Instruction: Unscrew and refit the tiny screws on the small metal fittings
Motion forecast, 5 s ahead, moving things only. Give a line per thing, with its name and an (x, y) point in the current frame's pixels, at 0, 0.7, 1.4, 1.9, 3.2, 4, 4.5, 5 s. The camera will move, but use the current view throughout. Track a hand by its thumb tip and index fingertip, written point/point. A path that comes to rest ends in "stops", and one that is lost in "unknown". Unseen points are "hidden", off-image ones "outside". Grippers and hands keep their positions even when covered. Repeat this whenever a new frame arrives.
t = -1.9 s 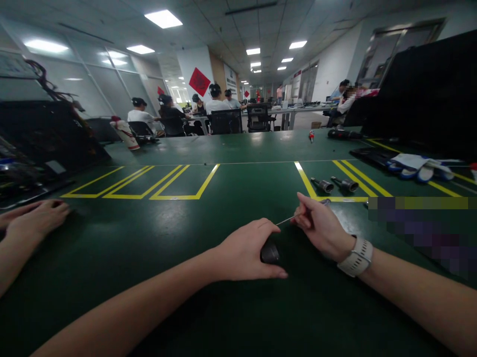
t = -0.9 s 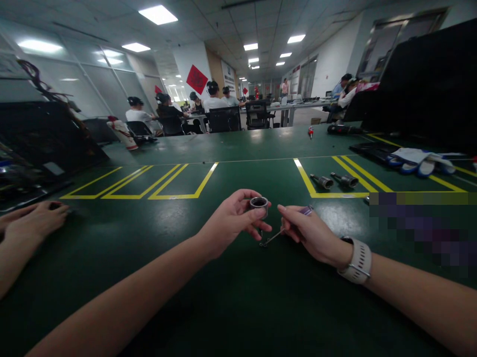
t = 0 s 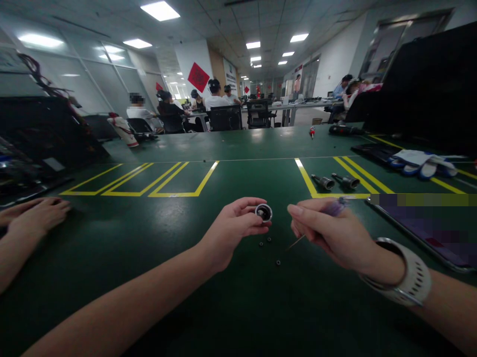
small metal cylindrical fitting: (262, 212) (263, 213) (263, 214) (264, 215) (273, 236) (264, 222) (258, 214) (262, 225)
purple-handled screwdriver: (317, 224) (297, 233) (297, 235) (300, 226) (299, 227) (294, 234) (314, 262) (307, 263)
tiny dark screw: (278, 263) (278, 263) (278, 263) (278, 263) hidden (273, 259) (266, 225) hidden
left hand: (265, 219)/(266, 204) (267, 217)/(267, 205) (267, 218)/(268, 206) (268, 220)/(268, 207) (277, 248)/(284, 231) (273, 232)/(273, 215) (263, 220)/(263, 206) (269, 227)/(271, 216)
right hand: (287, 208)/(310, 240) (273, 221)/(291, 246) (270, 226)/(290, 252) (278, 210)/(295, 233) (273, 218)/(291, 241) (271, 221)/(286, 244) (290, 252)/(299, 274) (281, 250)/(292, 268)

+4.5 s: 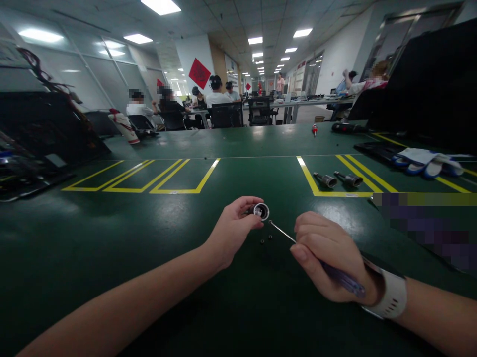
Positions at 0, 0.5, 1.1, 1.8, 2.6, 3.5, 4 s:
small metal cylindrical fitting: (260, 211) (264, 222) (261, 221) (259, 212) (262, 215) (263, 221) (254, 208)
purple-handled screwdriver: (319, 260) (311, 261) (329, 250) (300, 221) (307, 246) (305, 256) (298, 225)
tiny dark screw: (271, 237) (271, 237) (271, 237) (271, 237) (265, 215) hidden hidden
left hand: (266, 217)/(266, 203) (272, 224)/(273, 214) (268, 219)/(272, 213) (263, 215)/(264, 204) (267, 217)/(270, 207) (268, 220)/(274, 215) (259, 211)/(255, 199)
right hand: (294, 250)/(303, 272) (285, 247)/(295, 266) (303, 233)/(310, 261) (282, 206)/(292, 229) (288, 239)/(292, 255) (281, 244)/(291, 259) (285, 206)/(291, 231)

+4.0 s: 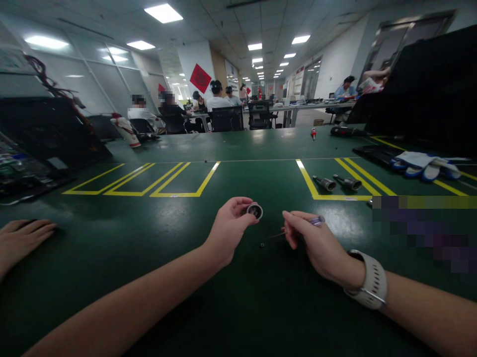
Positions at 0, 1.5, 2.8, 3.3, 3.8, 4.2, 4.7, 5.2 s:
small metal cylindrical fitting: (254, 211) (266, 225) (264, 226) (265, 226) (263, 225) (265, 221) stops
purple-handled screwdriver: (297, 228) (307, 249) hidden hidden (336, 332) (290, 219) (290, 218) (293, 216)
left hand: (259, 214)/(254, 203) (267, 224)/(270, 216) (265, 226)/(269, 217) (266, 226)/(270, 216) (265, 224)/(267, 217) (266, 224)/(269, 215) (271, 230)/(272, 212) (268, 225)/(266, 212)
right hand: (284, 210)/(290, 235) (284, 237)/(293, 257) unknown

